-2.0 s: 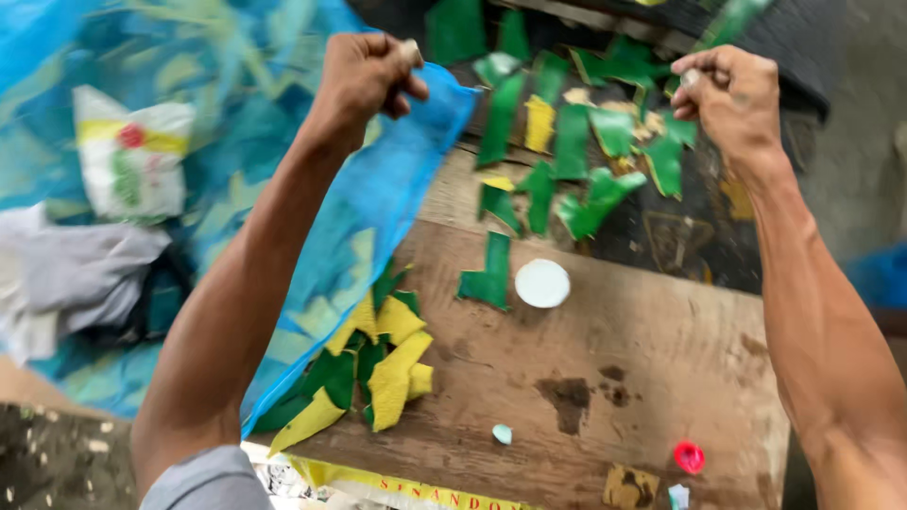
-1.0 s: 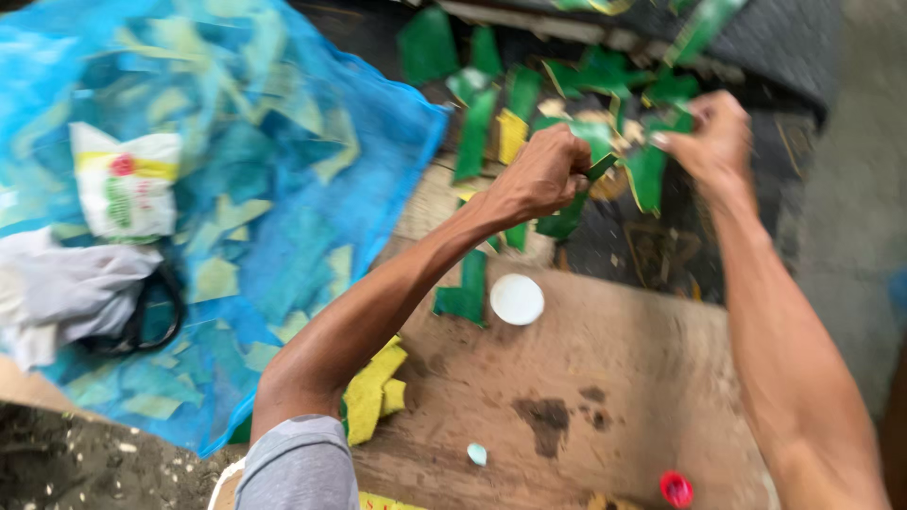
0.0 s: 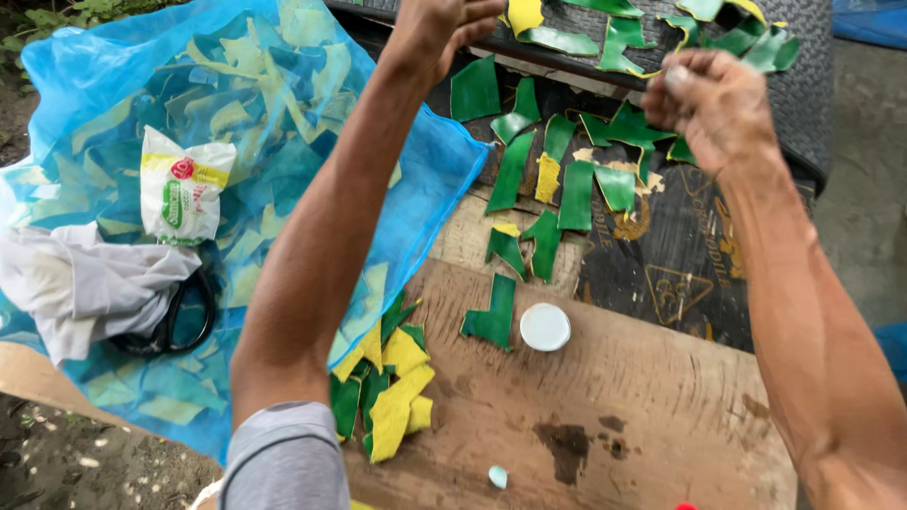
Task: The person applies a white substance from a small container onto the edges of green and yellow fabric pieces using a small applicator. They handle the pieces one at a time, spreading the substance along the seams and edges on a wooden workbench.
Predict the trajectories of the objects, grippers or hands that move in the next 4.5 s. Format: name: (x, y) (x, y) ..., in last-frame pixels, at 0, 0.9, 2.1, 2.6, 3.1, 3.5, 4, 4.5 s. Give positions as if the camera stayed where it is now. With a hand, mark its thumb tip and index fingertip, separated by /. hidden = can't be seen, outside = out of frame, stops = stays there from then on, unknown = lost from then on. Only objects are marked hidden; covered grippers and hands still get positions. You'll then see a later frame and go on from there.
small pale blue sponge applicator: (497, 476) outside (518, 482) (522, 477) (537, 480) (560, 475) (534, 347) (522, 340)
long green fabric piece with yellow back: (395, 408) (384, 436) (505, 473) (509, 478) (515, 462) (527, 448) (517, 433) (512, 428)
left hand: outside (398, 423)/(385, 406) (523, 479)/(517, 473) (509, 499)/(511, 472) (515, 479)/(522, 457) (509, 459)/(528, 435) (494, 456)/(523, 419) (497, 455)/(524, 417)
right hand: (674, 73)/(671, 65) (499, 453)/(497, 443) (552, 402)/(549, 395) (558, 401)/(556, 390) (570, 406)/(569, 390) (584, 397)/(582, 376) (558, 302)/(563, 297) (551, 303)/(551, 293)

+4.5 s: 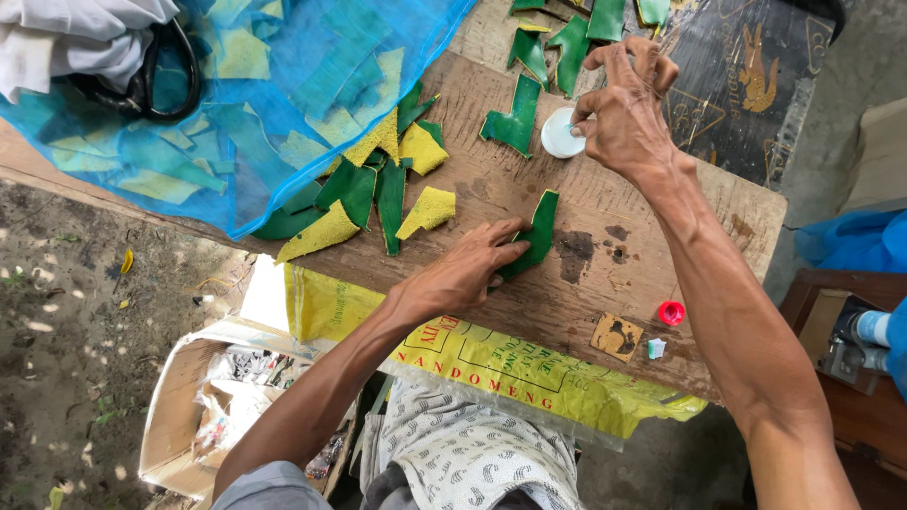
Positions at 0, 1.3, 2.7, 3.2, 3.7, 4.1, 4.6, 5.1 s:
small pale blue sponge applicator: (577, 130) (590, 122) (556, 227) (550, 225) (542, 260) (550, 232) (528, 272) (532, 258)
long green fabric piece with yellow back: (534, 237) (544, 249) (536, 257) (534, 261) (537, 260) (533, 260) (526, 263) (525, 258)
left hand: (494, 282)/(530, 245) (508, 287)/(522, 265) (504, 289)/(517, 272) (505, 294)/(519, 273) (509, 295)/(518, 274) (489, 298)/(511, 275) (487, 294)/(500, 287) (477, 310)/(515, 292)
right hand: (571, 138)/(577, 125) (594, 128)/(602, 130) (557, 232)/(566, 237) (553, 228)/(563, 234) (540, 269)/(549, 273) (550, 237)/(561, 238) (532, 278)/(541, 279) (535, 263)/(543, 258)

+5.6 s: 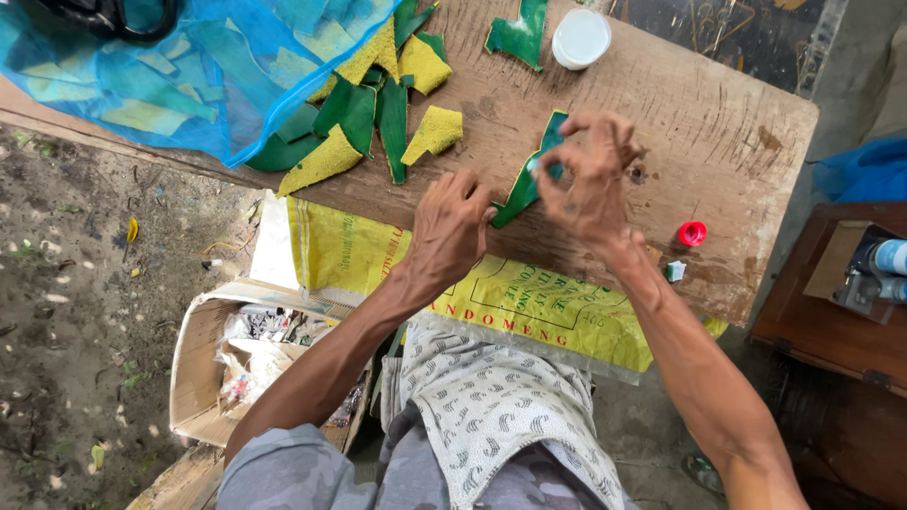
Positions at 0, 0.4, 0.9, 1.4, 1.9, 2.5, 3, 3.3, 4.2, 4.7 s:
small pale blue sponge applicator: (533, 166) (515, 205) (506, 211) hidden hidden (503, 219) (510, 214) (541, 161) (547, 179) (563, 130)
left hand: (487, 215)/(495, 200) (491, 211)/(487, 205) (476, 212)/(491, 204) (463, 208)/(473, 183) (461, 202)/(474, 175) (473, 208)/(484, 177) (499, 240)/(508, 192) (502, 239)/(500, 188) stops
right hand: (537, 173)/(548, 172) (522, 200)/(532, 205) (513, 212)/(521, 211) (495, 225)/(498, 217) (502, 238)/(502, 233) (501, 231)/(502, 221) (516, 230)/(520, 218) (540, 167)/(551, 172) (545, 190)/(557, 194) (569, 134)/(578, 136)

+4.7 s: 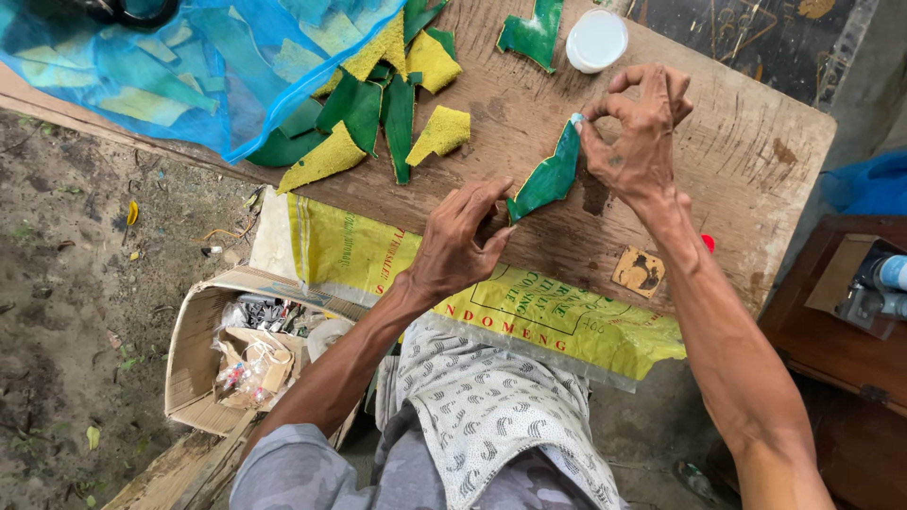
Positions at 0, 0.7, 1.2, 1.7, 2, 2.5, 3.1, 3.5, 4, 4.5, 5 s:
small pale blue sponge applicator: (577, 120) (573, 150) (523, 212) (579, 202) (620, 195) (614, 232) (806, 285) (779, 280) (768, 264) (889, 219) (708, 129)
long green fabric piece with yellow back: (550, 173) (552, 177) (550, 176) (533, 170) (531, 173) (542, 167) (837, 227) (786, 258) (787, 249) (793, 255) (793, 255)
left hand: (506, 233)/(508, 178) (509, 233)/(513, 180) (504, 237)/(513, 182) (471, 230)/(492, 188) (499, 255)/(491, 186) (523, 236)/(528, 189) (781, 271)/(821, 226) (741, 312)/(762, 269) (742, 298)/(755, 242) (536, 181)/(550, 169) (437, 166)/(463, 114)
right hand: (583, 126)/(592, 128) (577, 156)/(586, 157) (531, 223)/(536, 217) (510, 246)/(511, 237) (625, 201)/(634, 198) (616, 238)/(625, 230) (809, 293)/(813, 296) (781, 283)/(783, 283) (769, 269)/(772, 266) (881, 235)/(898, 234) (706, 140)/(716, 131)

